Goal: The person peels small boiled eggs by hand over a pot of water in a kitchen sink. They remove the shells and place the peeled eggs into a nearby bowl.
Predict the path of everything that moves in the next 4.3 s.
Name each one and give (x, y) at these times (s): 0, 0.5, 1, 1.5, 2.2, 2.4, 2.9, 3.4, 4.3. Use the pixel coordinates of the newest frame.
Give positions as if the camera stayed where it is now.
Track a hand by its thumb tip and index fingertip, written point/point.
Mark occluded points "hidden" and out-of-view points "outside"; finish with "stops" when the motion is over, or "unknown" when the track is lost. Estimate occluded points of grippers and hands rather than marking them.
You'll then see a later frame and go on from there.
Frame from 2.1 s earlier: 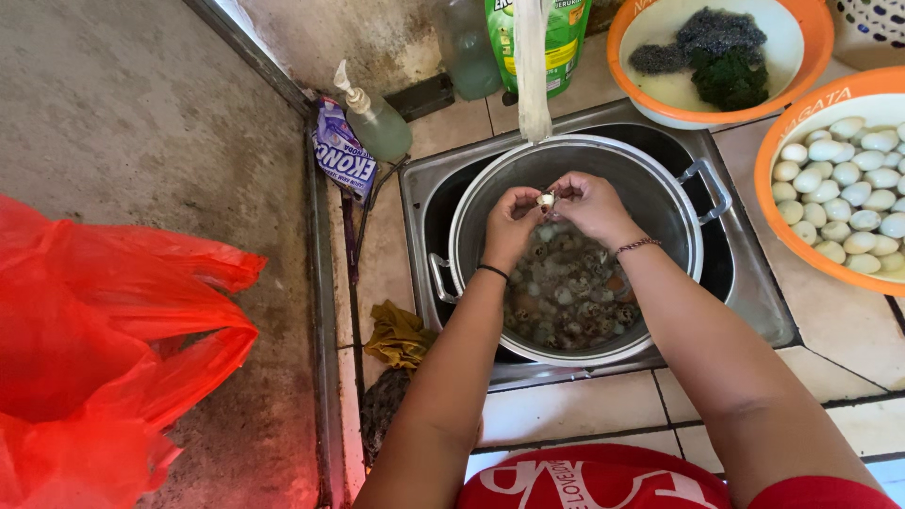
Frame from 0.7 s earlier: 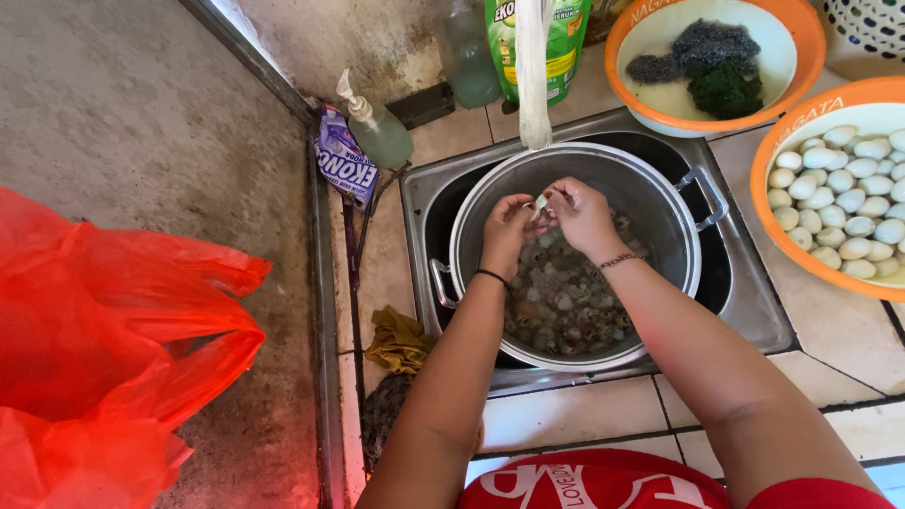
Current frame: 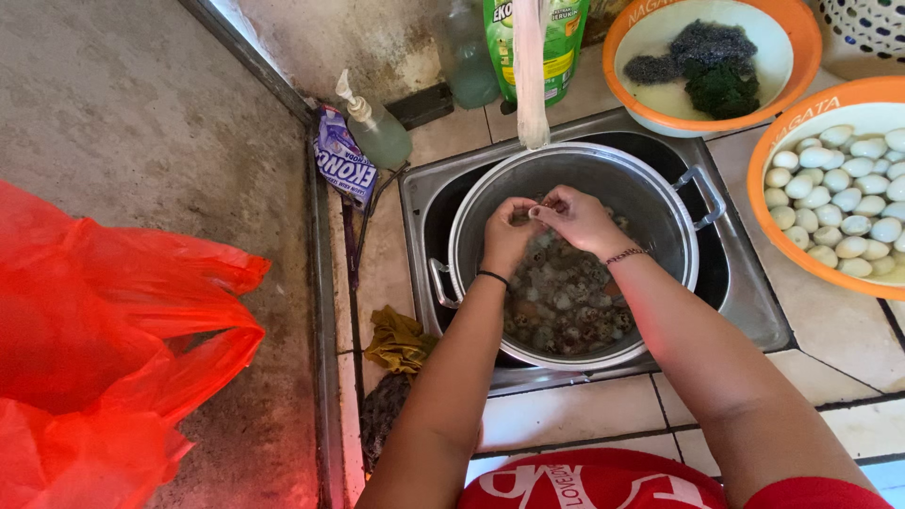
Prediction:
small speckled quail egg: (542, 206) (541, 212) (560, 213) (583, 214) hidden hidden hidden hidden hidden
left hand: (542, 218)/(536, 207) (525, 211)/(523, 202) (513, 261)/(509, 241) (542, 226)/(542, 225) (525, 268)/(534, 260) (525, 267)/(530, 254) (507, 246)/(508, 236) (500, 246)/(500, 231) (513, 254)/(512, 245)
right hand: (541, 212)/(548, 213) (549, 203)/(547, 210) (567, 252)/(560, 237) (581, 227)/(577, 208) (559, 266)/(557, 264) (573, 286)/(559, 279) (534, 236)/(522, 218) (526, 240)/(508, 227) (539, 234)/(528, 222)

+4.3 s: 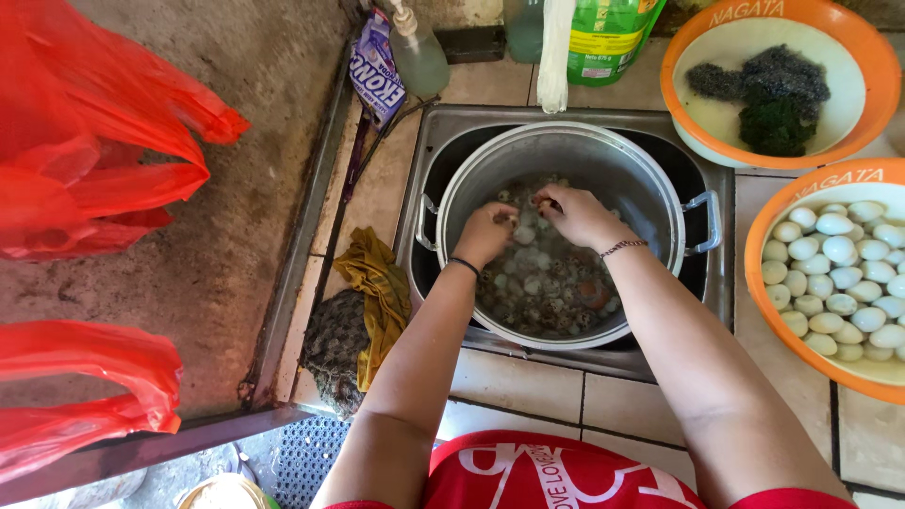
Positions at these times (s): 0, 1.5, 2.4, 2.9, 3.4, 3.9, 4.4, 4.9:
small speckled quail egg: (502, 218) (532, 209) (522, 201) (523, 205) (531, 212) (535, 213) (529, 212) (525, 210)
left hand: (513, 222)/(515, 214) (535, 218)/(528, 206) (514, 206)/(525, 186) (519, 206)/(523, 201) (525, 213)/(522, 199) (529, 219)/(530, 192) (514, 208)/(524, 201) (522, 213)/(527, 203)
right hand: (543, 211)/(538, 196) (543, 207)/(538, 197) (544, 206)/(539, 198) (524, 202)/(529, 196) (535, 194)/(537, 195) stops

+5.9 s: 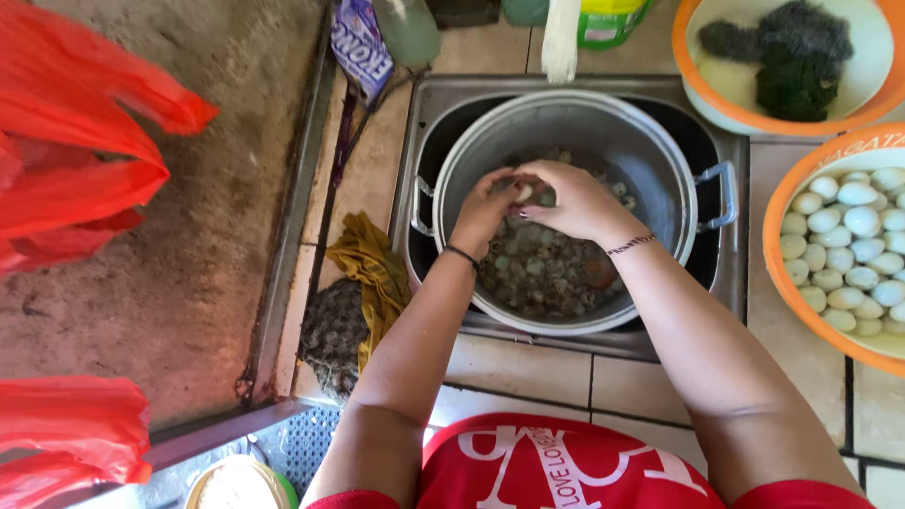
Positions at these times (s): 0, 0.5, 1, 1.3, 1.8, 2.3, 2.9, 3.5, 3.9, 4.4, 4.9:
small speckled quail egg: (523, 191) (733, 156) hidden hidden hidden hidden hidden hidden hidden hidden hidden
small speckled quail egg: hidden hidden hidden hidden (535, 196) (521, 189) (515, 217) (546, 199) stops
left hand: (519, 185)/(513, 170) (510, 228)/(510, 220) (498, 250)/(493, 250) (499, 240)/(499, 238) (532, 195)/(535, 191) (520, 186)/(524, 180) (515, 222)/(517, 215) (540, 211)/(540, 193) (539, 211)/(538, 202) (532, 208)/(539, 190) (541, 214)/(539, 189)
right hand: (526, 212)/(526, 178) (732, 162)/(740, 147) (592, 200)/(594, 201) (584, 229)/(589, 217) (584, 162)/(580, 133) (565, 209)/(560, 190) (563, 208)/(550, 206) (553, 202)/(548, 192) stops

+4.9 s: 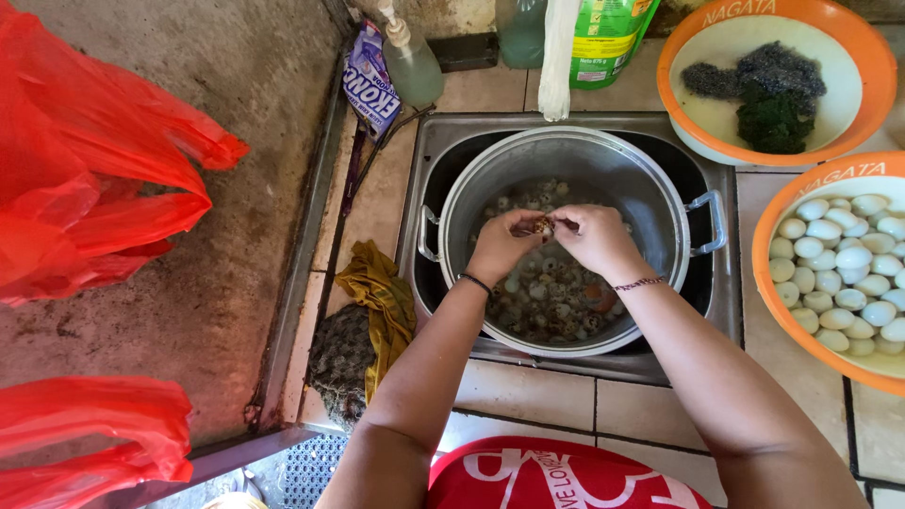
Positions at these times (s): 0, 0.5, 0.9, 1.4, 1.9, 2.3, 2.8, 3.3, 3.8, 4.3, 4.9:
small speckled quail egg: (544, 225) (545, 226) (547, 226) (543, 229) (550, 227) (543, 218) (550, 222) (542, 227) (542, 227) (540, 226) (519, 214)
left hand: (542, 239)/(540, 216) (547, 235)/(540, 222) (540, 229)/(545, 213) (536, 226)/(542, 222) (540, 231)/(544, 220) (537, 230)/(537, 213) (545, 234)/(544, 215) (542, 232)/(547, 217) (540, 233)/(541, 215) (531, 229)/(535, 217) (507, 211)/(514, 213)
right hand: (556, 227)/(552, 216) (553, 229)/(551, 217) (561, 219)/(552, 214) (554, 220)/(554, 217) (562, 215)/(557, 215) (551, 215)/(552, 224) (561, 209)/(561, 211) (556, 215)/(562, 216) (553, 215)/(561, 217) (553, 216)/(556, 215) (586, 263)/(580, 253)

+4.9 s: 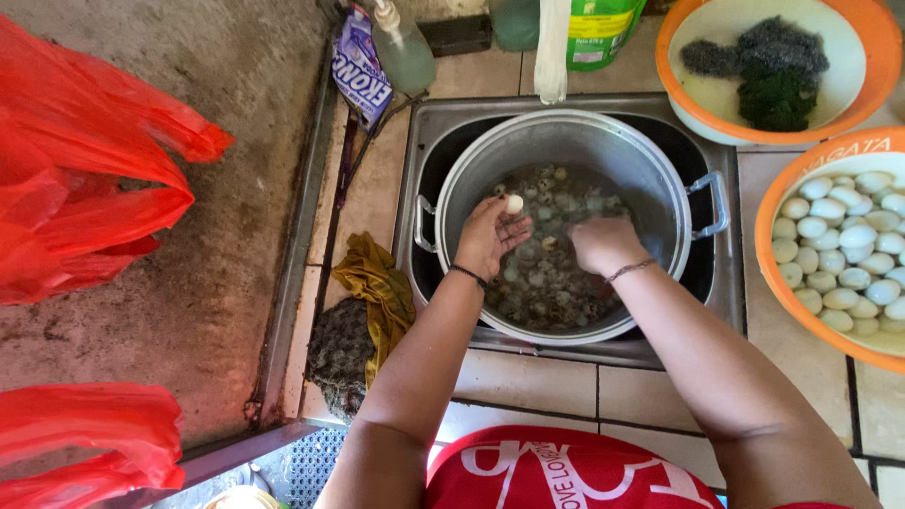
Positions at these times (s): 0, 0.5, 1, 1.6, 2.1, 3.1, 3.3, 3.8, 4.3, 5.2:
small speckled quail egg: (513, 204) (539, 216) (538, 221) (644, 200) hidden hidden hidden hidden hidden hidden
small speckled quail egg: hidden hidden hidden hidden hidden hidden hidden (527, 219) (514, 205) (526, 207)
left hand: (501, 201)/(509, 203) (525, 209)/(533, 216) (525, 214)/(535, 220) (525, 210)/(515, 201) (527, 208)/(520, 199) (502, 285)/(498, 285) (506, 279)/(503, 278) (526, 224)/(530, 206) (516, 211)/(517, 195) (528, 214)/(521, 206)
right hand: (582, 252)/(577, 242) (538, 230)/(533, 203) (554, 214)/(543, 191) (642, 218)/(645, 198) (583, 243)/(570, 233) (591, 243)/(592, 239) (582, 253)/(593, 239) (566, 212)/(568, 199) (543, 185)/(526, 170) (536, 211)/(530, 197)

